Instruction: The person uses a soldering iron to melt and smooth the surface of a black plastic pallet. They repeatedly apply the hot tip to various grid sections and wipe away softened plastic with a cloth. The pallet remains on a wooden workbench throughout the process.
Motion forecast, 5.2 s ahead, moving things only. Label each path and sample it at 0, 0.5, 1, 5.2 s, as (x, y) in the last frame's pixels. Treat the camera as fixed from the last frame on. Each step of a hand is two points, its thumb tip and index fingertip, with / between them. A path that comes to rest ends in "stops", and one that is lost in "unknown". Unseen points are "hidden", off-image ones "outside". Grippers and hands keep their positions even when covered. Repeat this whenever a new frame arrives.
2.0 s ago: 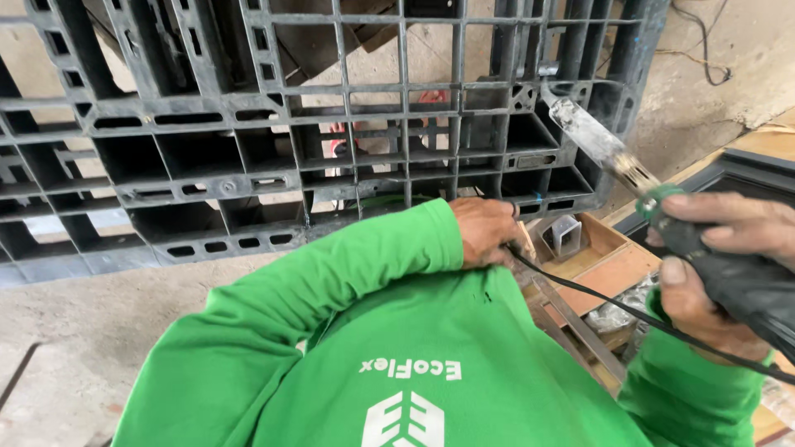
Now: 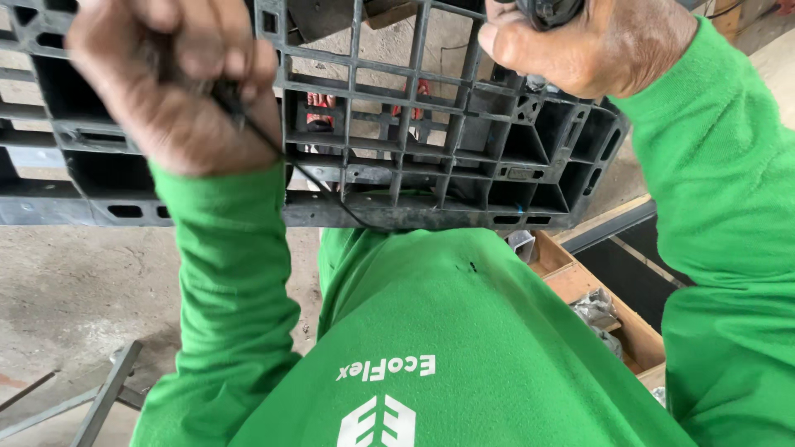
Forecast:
soldering iron with green and black handle: hidden (471, 13) outside outside

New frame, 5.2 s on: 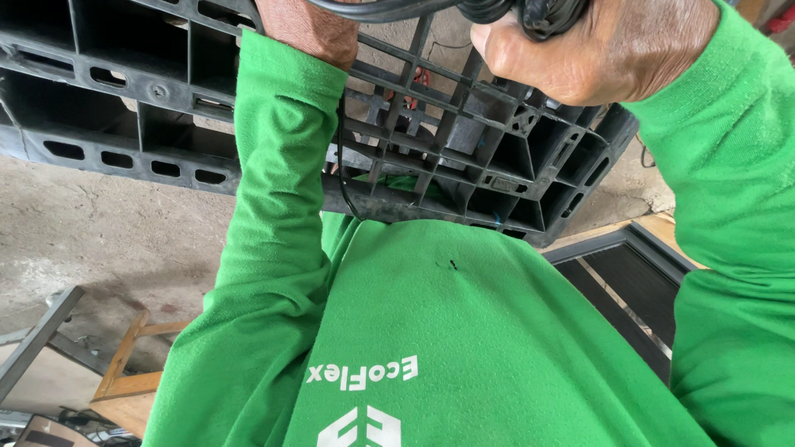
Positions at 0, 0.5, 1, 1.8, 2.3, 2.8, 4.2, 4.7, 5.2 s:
soldering iron with green and black handle: (528, 15) (524, 15) (508, 37) (481, 76) outside outside (660, 211) (578, 193) (575, 187)
left hand: outside/(314, 3) (395, 16)/(397, 40) (478, 122)/(466, 130) (481, 116)/(473, 96) (465, 85)/(460, 98) (470, 81)/(459, 86) (554, 243)/(546, 257) (609, 229)/(615, 253) (603, 248)/(584, 212)
right hand: (506, 41)/(521, 22) (485, 43)/(505, 37) unknown

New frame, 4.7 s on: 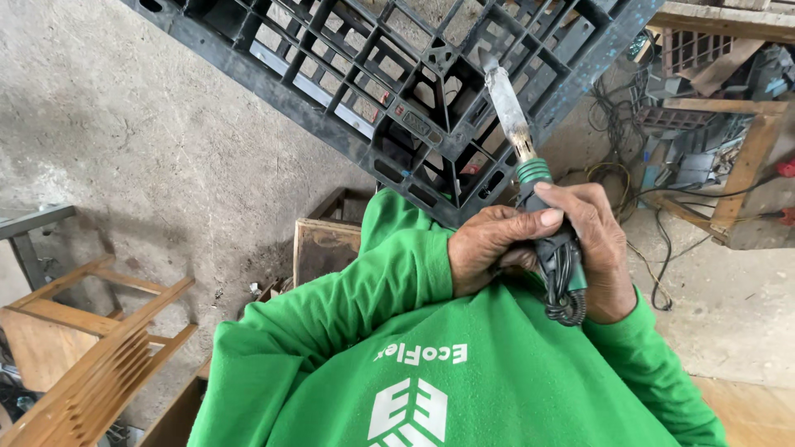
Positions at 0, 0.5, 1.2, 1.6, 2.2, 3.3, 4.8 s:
soldering iron with green and black handle: (533, 171) (537, 191) (563, 158) (566, 133) (573, 146) (637, 68) (646, 159)
left hand: (549, 214)/(548, 248) (542, 253)/(539, 223) outside outside outside outside (458, 39)/(440, 42)
right hand: (526, 253)/(548, 189) (544, 231)/(527, 209) (564, 194)/(573, 136) (569, 169)/(575, 108) (583, 180)/(585, 121) (678, 92)/(630, 56) (641, 210)/(662, 141)

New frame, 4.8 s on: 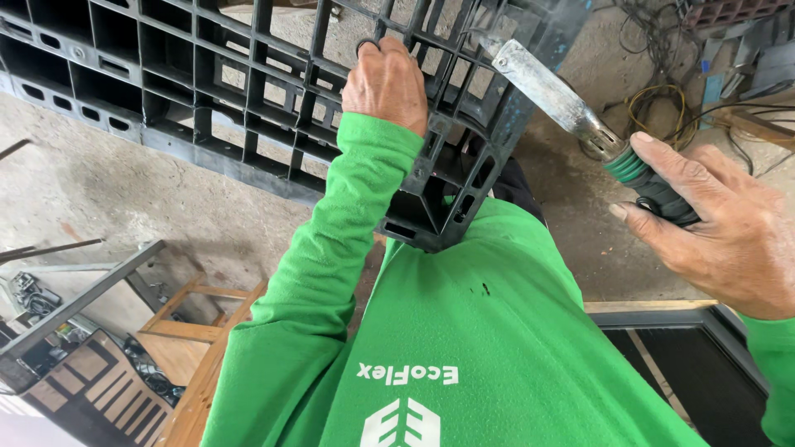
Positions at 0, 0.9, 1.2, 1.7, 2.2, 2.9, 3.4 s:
soldering iron with green and black handle: (627, 164) (543, 85) (547, 78) (572, 79) (549, 78) (554, 72) (557, 80)
left hand: (411, 57)/(394, 62) (349, 72)/(329, 59) (351, 71)/(328, 56) (347, 73)/(326, 59) stops
right hand: (628, 216)/(640, 146) (611, 107)/(540, 77) (599, 98)/(545, 76) (607, 134)/(575, 100) (599, 107)/(539, 89) (632, 81)/(565, 87) (633, 92)/(569, 91)

